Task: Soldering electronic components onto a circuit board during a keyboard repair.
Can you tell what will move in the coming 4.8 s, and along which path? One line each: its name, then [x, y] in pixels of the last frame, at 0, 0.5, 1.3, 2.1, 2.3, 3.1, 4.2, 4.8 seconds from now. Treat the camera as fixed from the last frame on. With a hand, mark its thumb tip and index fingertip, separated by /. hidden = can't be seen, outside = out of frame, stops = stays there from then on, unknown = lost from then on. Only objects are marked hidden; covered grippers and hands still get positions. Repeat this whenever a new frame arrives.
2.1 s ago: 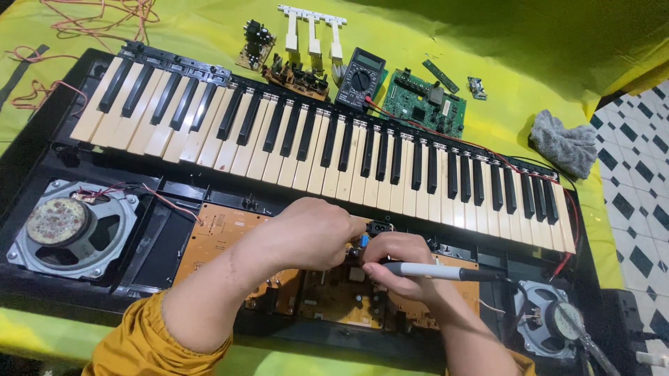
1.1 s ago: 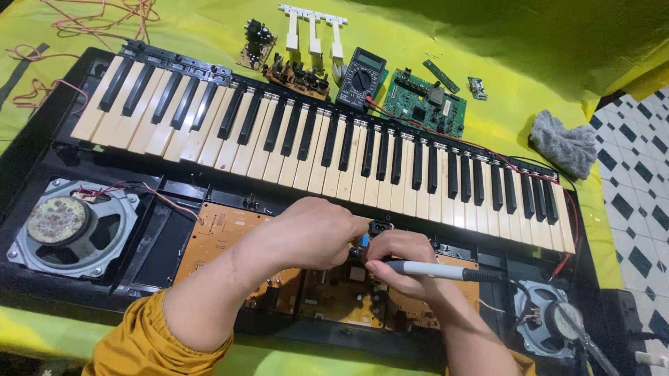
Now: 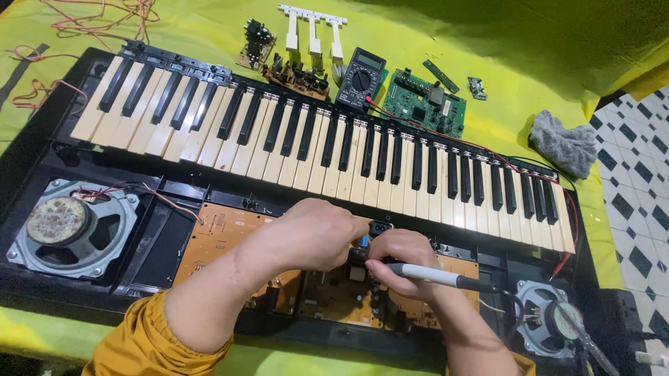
white and grey soldering iron: [431, 275] [428, 272] [429, 270] [430, 271] [450, 266] [451, 248] [414, 302] [427, 302]
right hand: [368, 261]/[371, 273] [367, 258]/[366, 267] [366, 256]/[365, 268] [365, 259]/[368, 271] [380, 264]/[386, 277] [386, 240]/[387, 257] [350, 283]/[357, 283] [361, 287]/[365, 287]

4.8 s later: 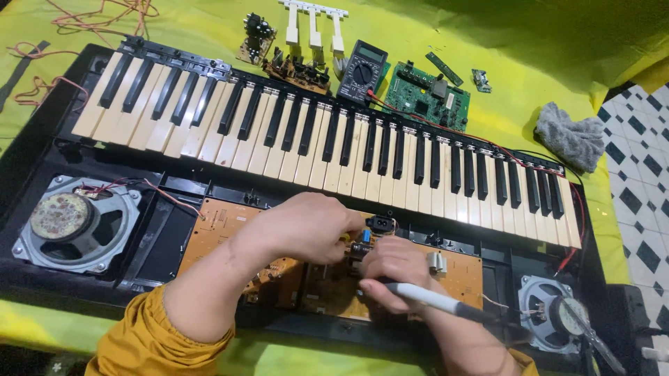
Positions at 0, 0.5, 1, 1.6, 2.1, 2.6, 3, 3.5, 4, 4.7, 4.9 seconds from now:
left hand: [339, 246]/[346, 242] [333, 244]/[341, 240] [334, 244]/[341, 240] [337, 249]/[340, 246] [338, 250]/[341, 246] [340, 251]/[343, 246] [341, 251]/[343, 247] [342, 254]/[345, 250] [343, 256]/[344, 250] stops

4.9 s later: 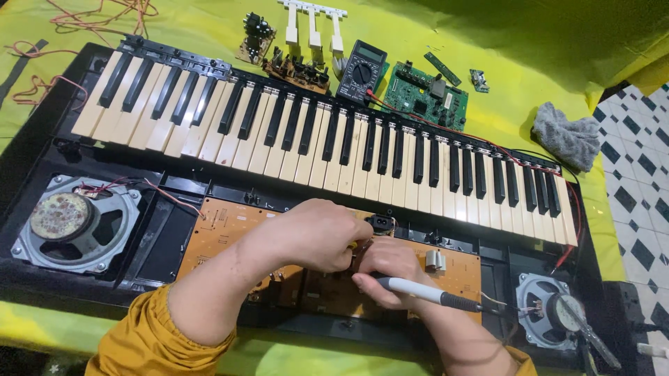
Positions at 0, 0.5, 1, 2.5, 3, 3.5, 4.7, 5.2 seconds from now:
white and grey soldering iron: [417, 290] [422, 289] [430, 287] [423, 286] [436, 275] [424, 276] [421, 277] [427, 281]
left hand: [347, 255]/[347, 248] [343, 253]/[347, 248] [341, 248]/[344, 243] [337, 236]/[349, 237] [338, 250]/[348, 246] [336, 247]/[349, 246] [330, 248]/[349, 250] [338, 252]/[354, 254]
right hand: [354, 274]/[364, 279] [359, 274]/[365, 279] [366, 271]/[370, 277] [362, 268]/[365, 274] [367, 264]/[372, 275] [359, 267]/[365, 277] [356, 270]/[359, 276] [359, 275]/[364, 282]

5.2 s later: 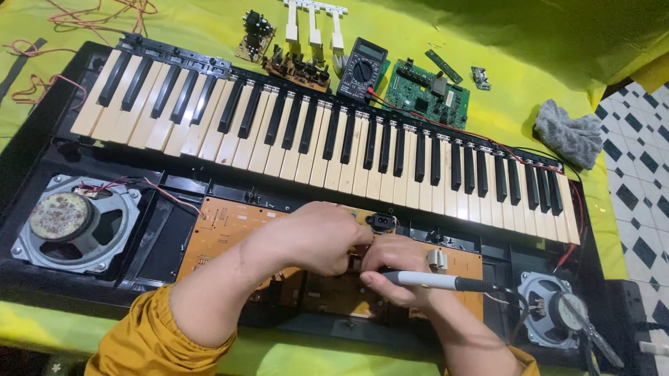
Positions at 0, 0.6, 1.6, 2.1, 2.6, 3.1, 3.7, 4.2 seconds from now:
left hand: [339, 251]/[354, 253] [348, 259]/[352, 251] [342, 256]/[348, 251] [348, 262]/[353, 256] [345, 263]/[352, 257] [342, 259]/[347, 253] [343, 260]/[348, 254] [342, 267]/[347, 260]

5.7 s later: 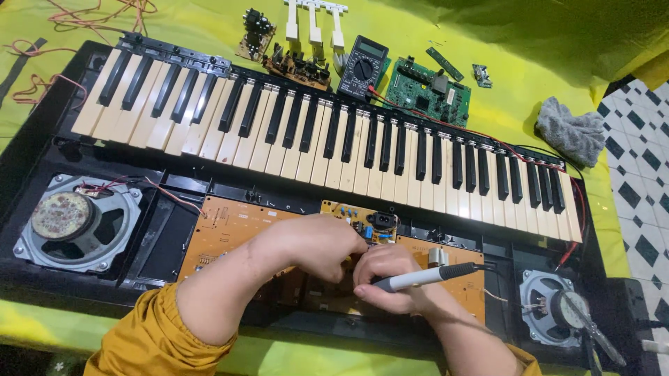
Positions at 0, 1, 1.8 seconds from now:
left hand: [338, 273]/[348, 265] [327, 266]/[333, 259] [324, 262]/[333, 254]

